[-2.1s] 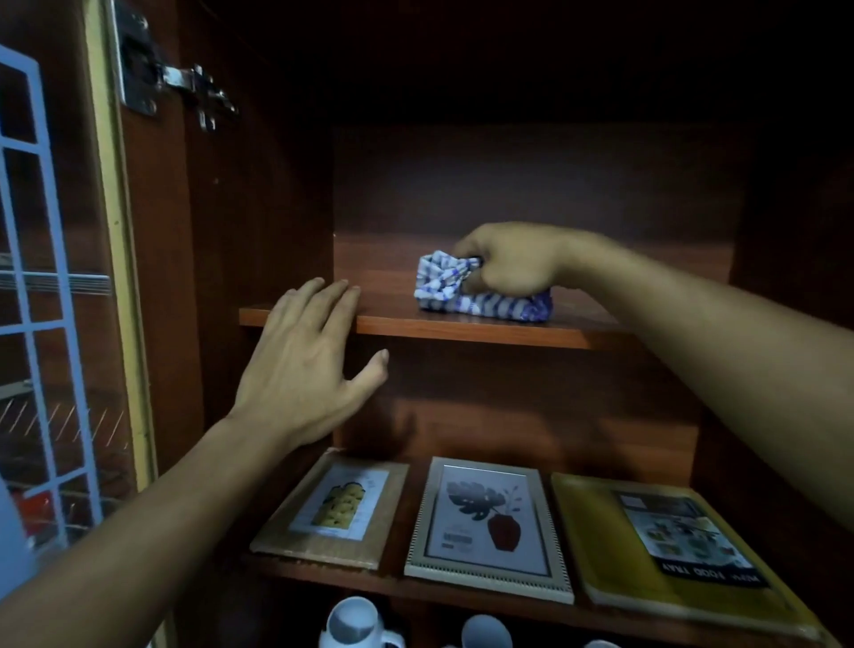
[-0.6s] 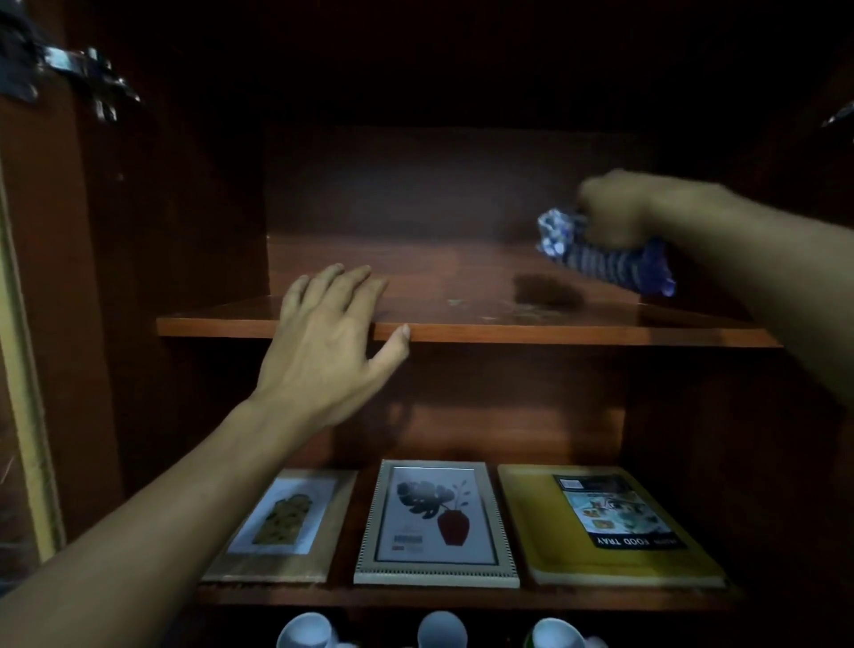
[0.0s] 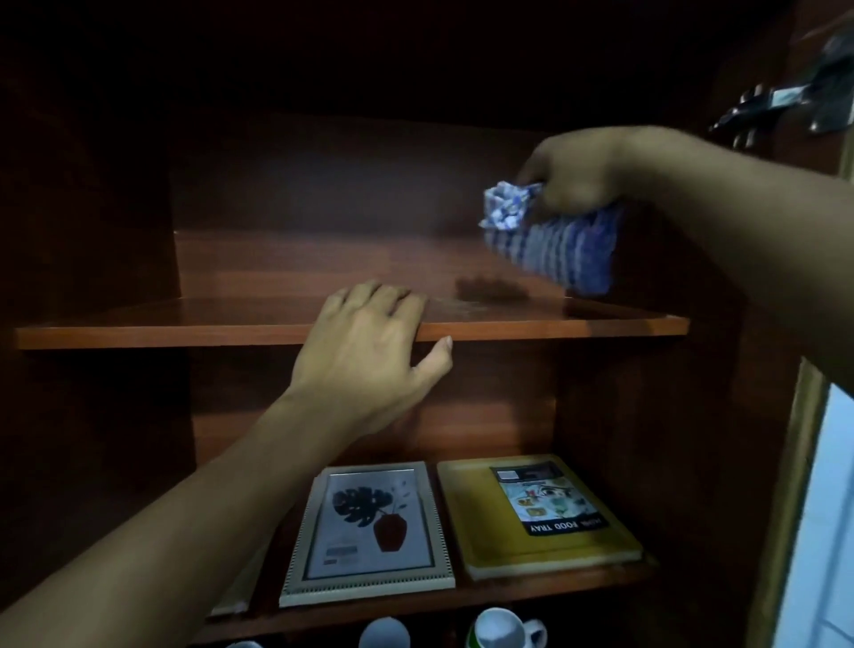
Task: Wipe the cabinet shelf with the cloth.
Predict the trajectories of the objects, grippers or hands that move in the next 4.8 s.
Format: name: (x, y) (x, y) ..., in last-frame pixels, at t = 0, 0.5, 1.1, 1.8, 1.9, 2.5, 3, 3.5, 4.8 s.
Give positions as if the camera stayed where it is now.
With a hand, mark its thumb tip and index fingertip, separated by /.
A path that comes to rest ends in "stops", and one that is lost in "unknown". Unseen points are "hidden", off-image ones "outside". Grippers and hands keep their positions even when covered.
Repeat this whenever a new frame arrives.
blue and white checked cloth: (550, 240) (576, 287) (541, 291) (468, 285) (449, 287) (373, 249) (225, 253) (256, 284) (166, 250)
left hand: (448, 336)/(417, 299) (470, 351)/(448, 309) (427, 322)/(402, 319) (282, 297)/(268, 294) (267, 299)/(251, 306) (198, 295)/(178, 330) (185, 314)/(172, 330) (155, 349)/(149, 317) (124, 381)/(121, 349)
right hand: (534, 214)/(532, 214) (555, 278)/(558, 287) (518, 284)/(530, 282) (441, 277)/(453, 267) (415, 278)/(428, 266) (357, 217)/(368, 225) (223, 234)/(215, 245) (237, 281)/(250, 277) (186, 250)/(135, 232)

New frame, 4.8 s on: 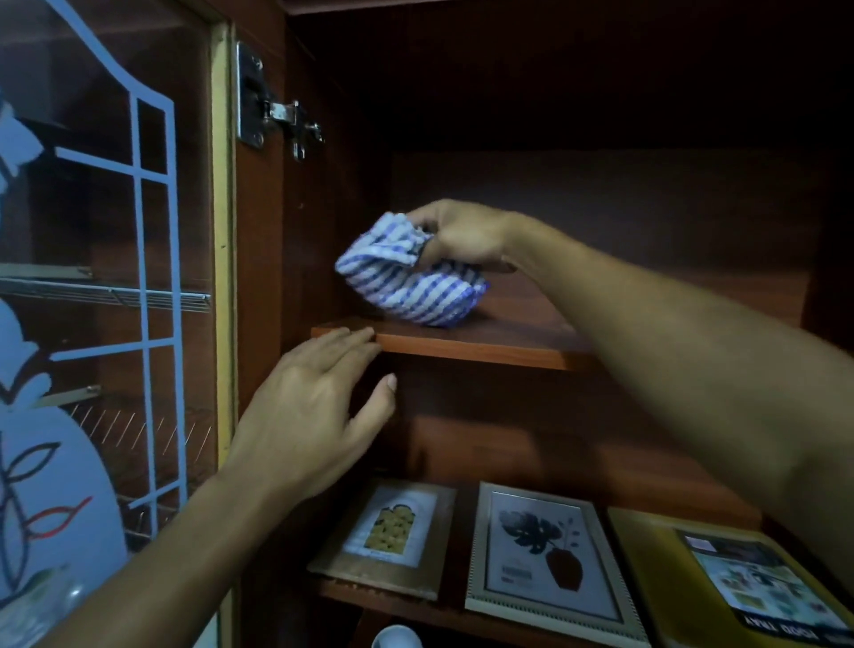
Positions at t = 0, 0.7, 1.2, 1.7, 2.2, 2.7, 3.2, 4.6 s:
blue and white checked cloth: (407, 274) (551, 277) (623, 322) (851, 314) (800, 351) (776, 354) (801, 523) outside
left hand: (392, 379)/(376, 352) (457, 323)/(433, 301) (491, 352)/(474, 345) (562, 365)/(528, 342) (624, 368)/(588, 358) (610, 380)/(591, 342) (601, 504)/(569, 419) outside
right hand: (421, 274)/(388, 259) (550, 264)/(520, 256) (599, 320)/(627, 319) (789, 291)/(798, 279) (771, 334)/(795, 345) (723, 339)/(700, 337) (740, 419)/(731, 424) outside

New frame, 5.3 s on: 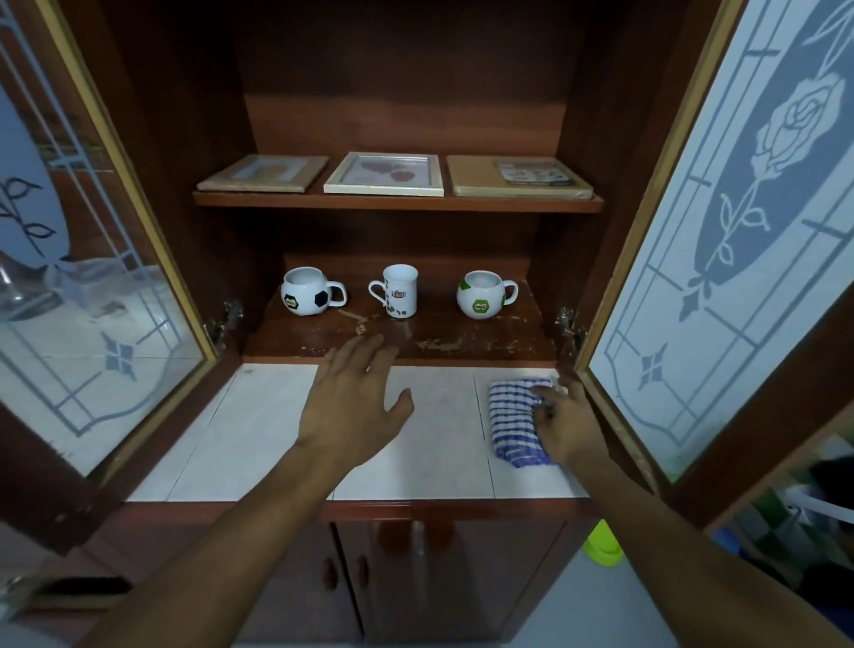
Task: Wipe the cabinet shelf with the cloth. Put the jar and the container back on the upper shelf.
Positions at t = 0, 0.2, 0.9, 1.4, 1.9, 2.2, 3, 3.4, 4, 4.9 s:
blue and white checked cloth: (520, 421) (520, 422) (526, 400) stops
left hand: (406, 392)/(387, 353) (409, 392)/(391, 348) (426, 399)/(409, 330) (372, 436)/(355, 350) (163, 590)/(145, 471) outside outside outside outside outside
right hand: (545, 413)/(537, 403) (537, 411)/(537, 392) (455, 403)/(492, 323) (404, 454)/(450, 360) (270, 571)/(308, 445) outside/(135, 506) outside outside outside outside

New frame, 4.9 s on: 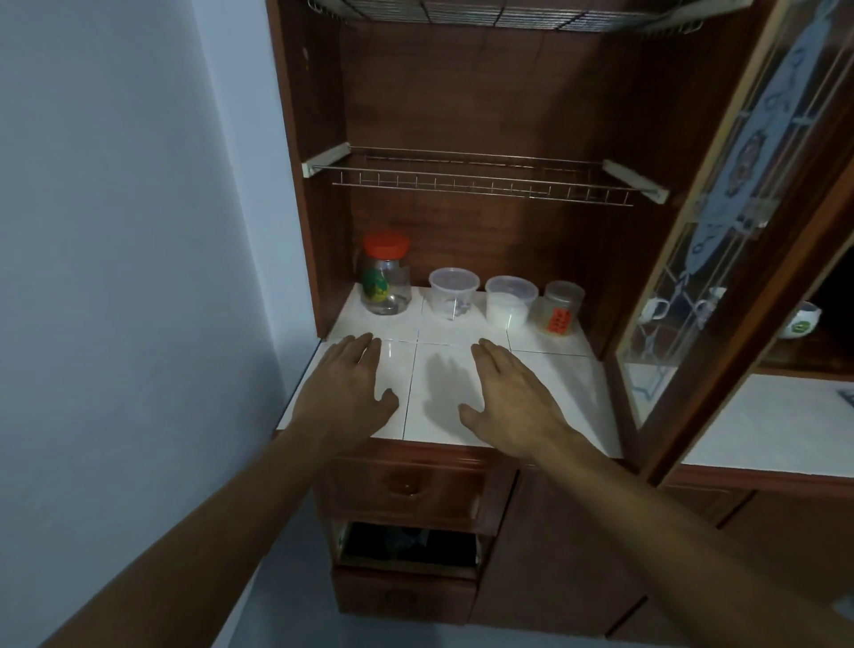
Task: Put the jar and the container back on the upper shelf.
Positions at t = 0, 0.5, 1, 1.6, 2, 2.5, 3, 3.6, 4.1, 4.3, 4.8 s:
translucent round plastic container: (454, 293) (454, 293) (454, 293) (454, 293) (454, 293) (452, 286) (452, 285) (450, 281) (449, 287) (445, 280) (452, 272)
left hand: (397, 385)/(376, 330) (391, 348)/(376, 308) (385, 314)/(376, 280) (394, 283)/(389, 252) (401, 253)/(384, 236) (403, 255)/(385, 231) (401, 254)/(382, 229) (402, 254)/(381, 229) (400, 254)/(380, 227) (399, 252)/(380, 226) (399, 247)/(377, 221)
right hand: (457, 402)/(475, 337) (445, 360)/(461, 309) (430, 329)/(447, 286) (434, 301)/(446, 268) (434, 296)/(451, 270) (432, 294)/(454, 276) (432, 287)/(454, 275) (427, 287)/(448, 270) (428, 291)/(458, 272) (418, 288)/(451, 262) (436, 278)/(464, 254)

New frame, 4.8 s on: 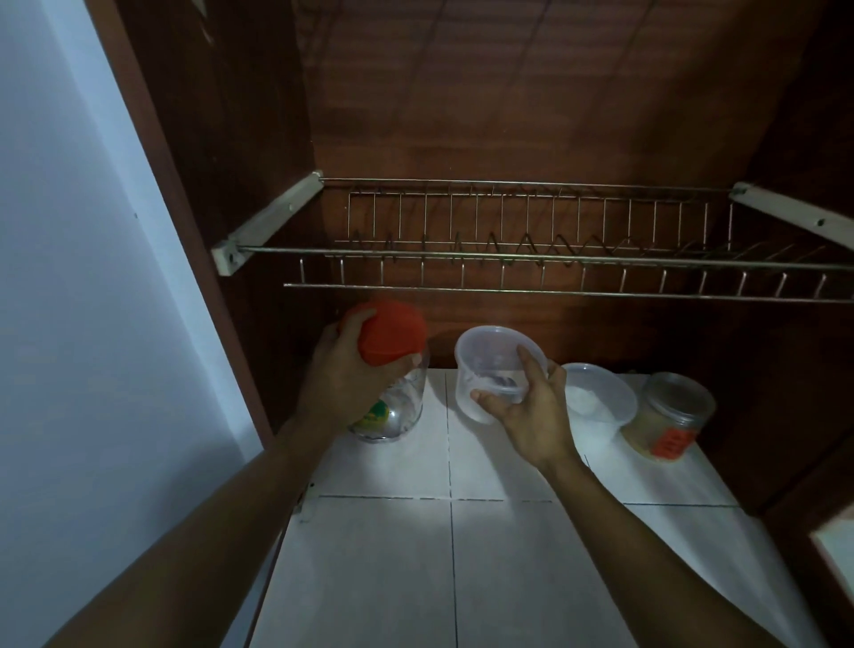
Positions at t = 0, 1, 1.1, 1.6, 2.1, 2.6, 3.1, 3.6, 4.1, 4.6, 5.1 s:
clear jar with red lid: (387, 370) (410, 435) (411, 446) (418, 531) (407, 640) outside outside hidden hidden hidden hidden
translucent round plastic container: (498, 371) (564, 430) (568, 438) (592, 510) (647, 611) outside outside hidden hidden hidden hidden
left hand: (417, 359)/(374, 307) (443, 436)/(396, 347) (448, 451)/(396, 356) (473, 578)/(396, 431) outside/(383, 524) unknown
right hand: (477, 394)/(518, 346) (536, 468)/(593, 405) (542, 481)/(601, 415) (584, 596)/(642, 495) outside/(737, 630) outside unknown

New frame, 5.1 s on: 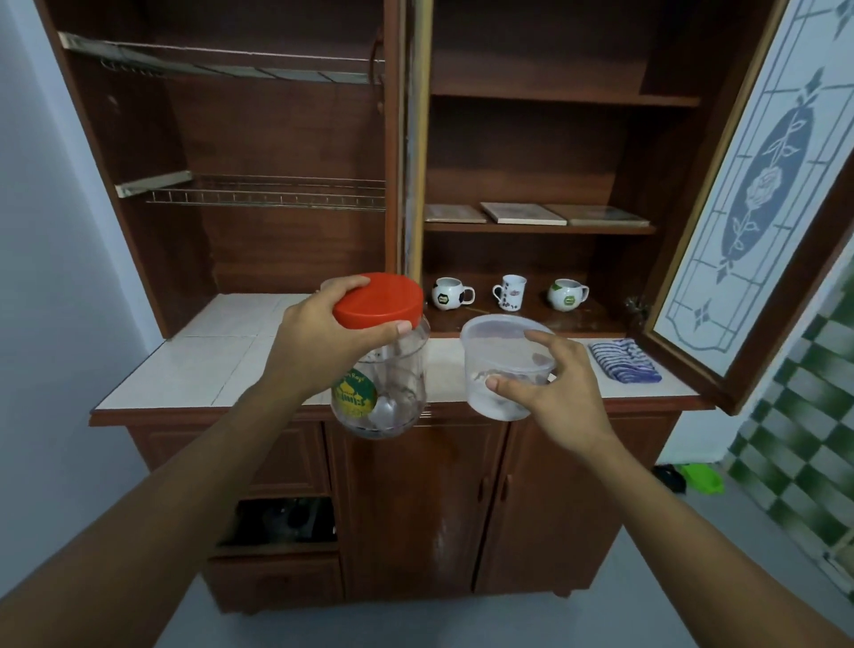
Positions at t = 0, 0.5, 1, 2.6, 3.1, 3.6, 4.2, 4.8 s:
clear jar with red lid: (379, 355) (476, 327) (490, 284) (504, 76) (498, 35) outside (468, 31) (459, 44)
translucent round plastic container: (507, 366) (582, 328) (578, 290) (571, 101) (566, 34) (547, 30) (524, 54) (520, 72)
left hand: (405, 321)/(365, 271) (509, 293)/(452, 254) (516, 252)/(473, 220) (543, 14)/(514, 19) unknown
right hand: (490, 378)/(522, 330) (568, 339)/(590, 295) (566, 299)/(590, 263) (566, 88)/(577, 80) (558, 24)/(571, 14) (537, 15)/(549, 10) (510, 39)/(530, 33) (511, 56)/(535, 49)

